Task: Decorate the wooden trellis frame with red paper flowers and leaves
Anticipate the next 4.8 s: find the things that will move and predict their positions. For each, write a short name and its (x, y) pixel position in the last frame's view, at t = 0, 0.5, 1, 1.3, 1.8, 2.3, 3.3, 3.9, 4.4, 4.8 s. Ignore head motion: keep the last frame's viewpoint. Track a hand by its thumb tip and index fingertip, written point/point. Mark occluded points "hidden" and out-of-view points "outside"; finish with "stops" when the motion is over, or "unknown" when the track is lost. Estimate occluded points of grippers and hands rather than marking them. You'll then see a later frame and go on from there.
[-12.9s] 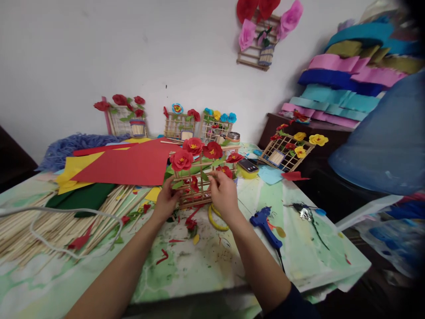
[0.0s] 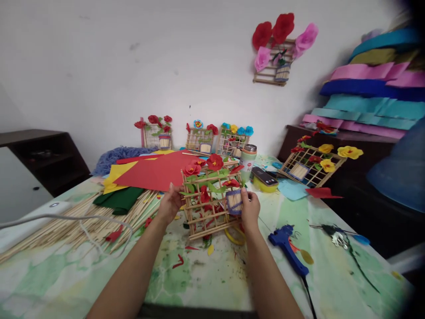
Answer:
wooden trellis with red flowers and purple-trimmed basket: (209, 200) (207, 204) (209, 205) (207, 210) (211, 198) (213, 188) (235, 167) stops
left hand: (176, 183)/(185, 190) (187, 190)/(186, 190) (186, 191)/(189, 187) (187, 188)/(186, 190) (172, 181)/(188, 186) (186, 190)/(188, 179) (221, 166)/(219, 160) (223, 164)/(219, 160) (225, 167)/(221, 161) unknown
right hand: (244, 187)/(242, 194) (239, 189)/(238, 195) (240, 189)/(239, 196) (238, 189)/(237, 196) (243, 190)/(242, 194) (248, 192)/(251, 193) (232, 197)/(240, 187) (231, 199)/(239, 188) (230, 199)/(237, 188) (230, 200)/(235, 189)

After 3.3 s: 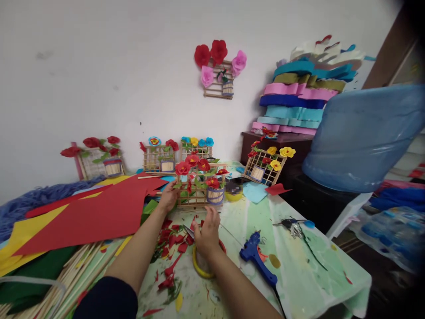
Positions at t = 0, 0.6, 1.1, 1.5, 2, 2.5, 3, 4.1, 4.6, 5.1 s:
small red paper piece: hidden hidden hidden hidden hidden hidden hidden hidden (166, 268) (174, 250)
right hand: (197, 221)/(204, 207) (197, 223)/(204, 208) (197, 223)/(202, 209) (196, 224)/(200, 210) (194, 228)/(195, 214) (193, 231)/(192, 216) (185, 240)/(195, 231) (191, 239)/(195, 236) (192, 237)/(188, 240) (180, 249)/(179, 251)

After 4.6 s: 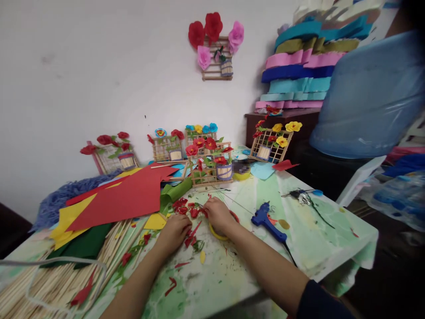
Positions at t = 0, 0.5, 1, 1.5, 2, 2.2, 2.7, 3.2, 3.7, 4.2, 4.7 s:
small red paper piece: (189, 235) (193, 220) (193, 220) (196, 217) (193, 217) (194, 216) (196, 218) (193, 232) (191, 219) (193, 220) (191, 229)
left hand: (191, 224)/(193, 228) (190, 221)/(193, 217) (192, 220)/(192, 222) (195, 220)/(192, 224) (195, 219)/(194, 221) (194, 217)/(194, 221) (195, 221)/(194, 226) (195, 224)/(195, 228) (191, 216)/(189, 222) (194, 219)/(193, 222) (195, 219)/(194, 222)
right hand: (207, 210)/(204, 213) (199, 218)/(198, 220) (198, 216)/(197, 221) (199, 213)/(200, 219) (197, 216)/(200, 221) (196, 217)/(199, 215) (198, 215)/(198, 219) (195, 218)/(193, 218) (198, 214)/(195, 215) (197, 217)/(194, 210) (197, 218)/(195, 217)

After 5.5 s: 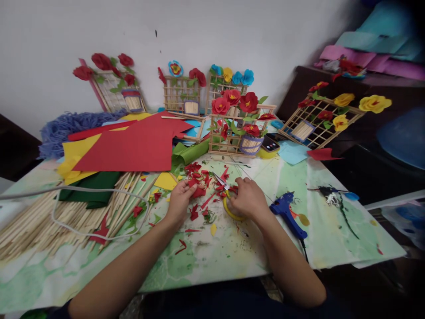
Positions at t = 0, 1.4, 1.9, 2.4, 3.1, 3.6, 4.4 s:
scissors with yellow and red handles: (228, 193) (217, 199) (217, 200) (217, 200) (218, 197) (215, 201) (214, 202)
small red paper piece: (196, 189) (187, 184) (196, 187) (195, 186) (187, 177) (176, 174) (179, 176)
left hand: (201, 184)/(197, 183) (189, 178)/(188, 179) (199, 182)/(197, 182) (199, 181)/(197, 182) (193, 179)/(186, 177) (186, 176)/(177, 173) (189, 177)/(182, 175)
right hand: (234, 196)/(236, 189) (212, 204)/(216, 188) (210, 204)/(213, 188) (210, 203)/(214, 193) (214, 201)/(218, 187) (209, 208)/(214, 189) (209, 208)/(214, 190)

